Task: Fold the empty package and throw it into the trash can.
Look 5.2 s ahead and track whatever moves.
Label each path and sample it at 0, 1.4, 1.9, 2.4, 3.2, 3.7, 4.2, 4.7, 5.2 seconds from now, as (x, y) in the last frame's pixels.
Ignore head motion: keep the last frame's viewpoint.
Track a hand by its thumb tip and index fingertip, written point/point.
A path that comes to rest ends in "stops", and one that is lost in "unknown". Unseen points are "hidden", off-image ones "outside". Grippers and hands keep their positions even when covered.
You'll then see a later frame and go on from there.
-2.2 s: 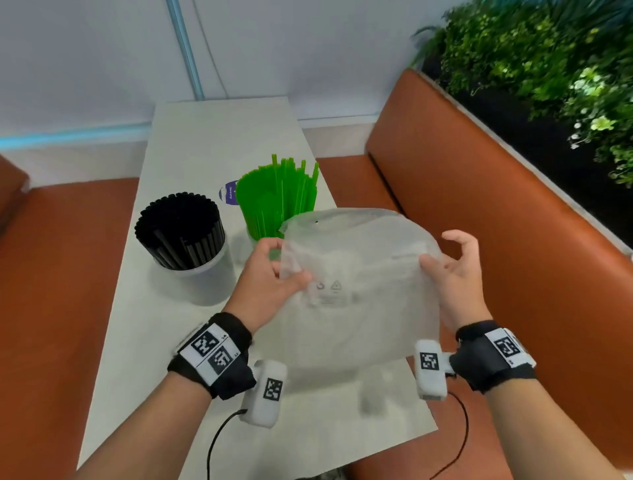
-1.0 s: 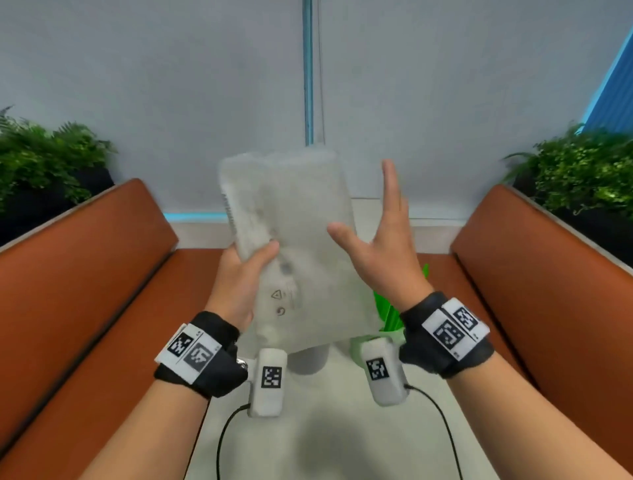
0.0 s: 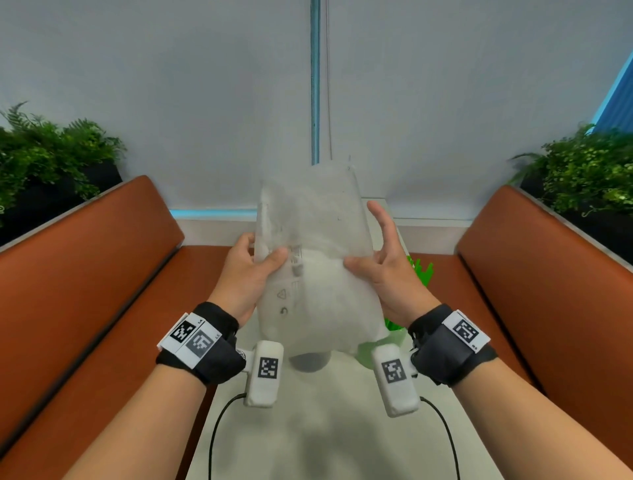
translucent empty plastic package: (316, 259) (316, 285) (329, 295) (310, 294) (327, 299) (325, 277) (289, 333) (188, 430) outside
left hand: (287, 249)/(276, 237) (313, 272)/(319, 261) (314, 249)/(328, 258) (291, 250)/(286, 255) (314, 303)/(311, 267) (294, 255)/(298, 254) (261, 295)/(280, 306) (166, 435)/(167, 429) outside
right hand: (341, 263)/(365, 208) (330, 254)/(329, 216) (346, 238)/(348, 262) (321, 311)/(338, 246) (341, 306)/(337, 262) (341, 262)/(344, 250) (289, 302)/(288, 310) (203, 400)/(197, 411) outside/(141, 475)

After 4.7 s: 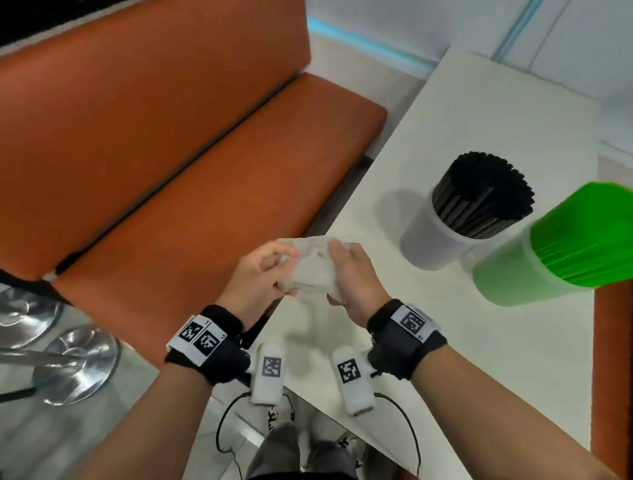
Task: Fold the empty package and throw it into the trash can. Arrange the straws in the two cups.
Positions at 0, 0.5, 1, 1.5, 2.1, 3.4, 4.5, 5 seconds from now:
translucent empty plastic package: (313, 265) (235, 324) (253, 339) (253, 339) hidden hidden hidden hidden
cup of green straws: (564, 249) (564, 249) (564, 249) (564, 249) (564, 249) (551, 249) (571, 259) (581, 257)
left hand: (294, 260)/(298, 256) (216, 331)/(218, 327) (245, 346)/(228, 350) (231, 326)/(228, 324) (277, 215)/(277, 200) (603, 208)/(607, 185) (618, 269)/(559, 201) (565, 255)/(570, 200)
right hand: (333, 246)/(321, 252) (255, 281)/(253, 272) (261, 270)/(257, 264) (274, 244)/(269, 235) (472, 172)/(473, 158) (621, 224)/outside outside/(627, 179) (619, 189)/(621, 167)

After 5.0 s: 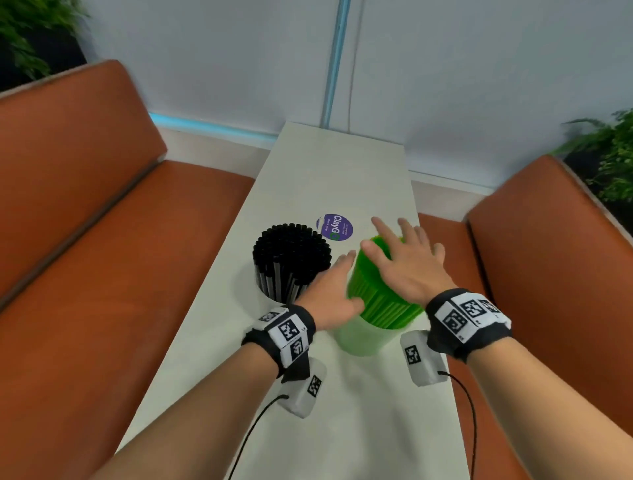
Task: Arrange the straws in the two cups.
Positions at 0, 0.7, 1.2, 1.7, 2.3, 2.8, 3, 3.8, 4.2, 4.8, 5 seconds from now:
cup of black straws: (289, 267) (279, 279) (275, 275) (284, 272) (289, 273) (284, 276) (282, 286) (290, 284) (298, 286) (298, 281) (300, 279)
cup of green straws: (378, 295) (388, 281) (388, 281) (388, 281) (388, 281) (388, 281) (388, 281) (375, 298) (374, 292) stops
left hand: (361, 300)/(355, 250) (274, 240)/(277, 222) (273, 248)/(256, 226) (291, 258)/(272, 231) (278, 239)/(274, 226) (270, 238)/(271, 219) (285, 237)/(286, 218) (324, 261)/(311, 232) stops
right hand: (365, 241)/(373, 217) (283, 263)/(281, 264) (291, 237)/(297, 216) (306, 227)/(303, 228) (310, 236)/(318, 229) (304, 239)/(317, 228) (294, 243)/(300, 225) (370, 252)/(383, 230) (387, 233)/(406, 213) (374, 243)/(392, 219) (354, 255)/(366, 229)

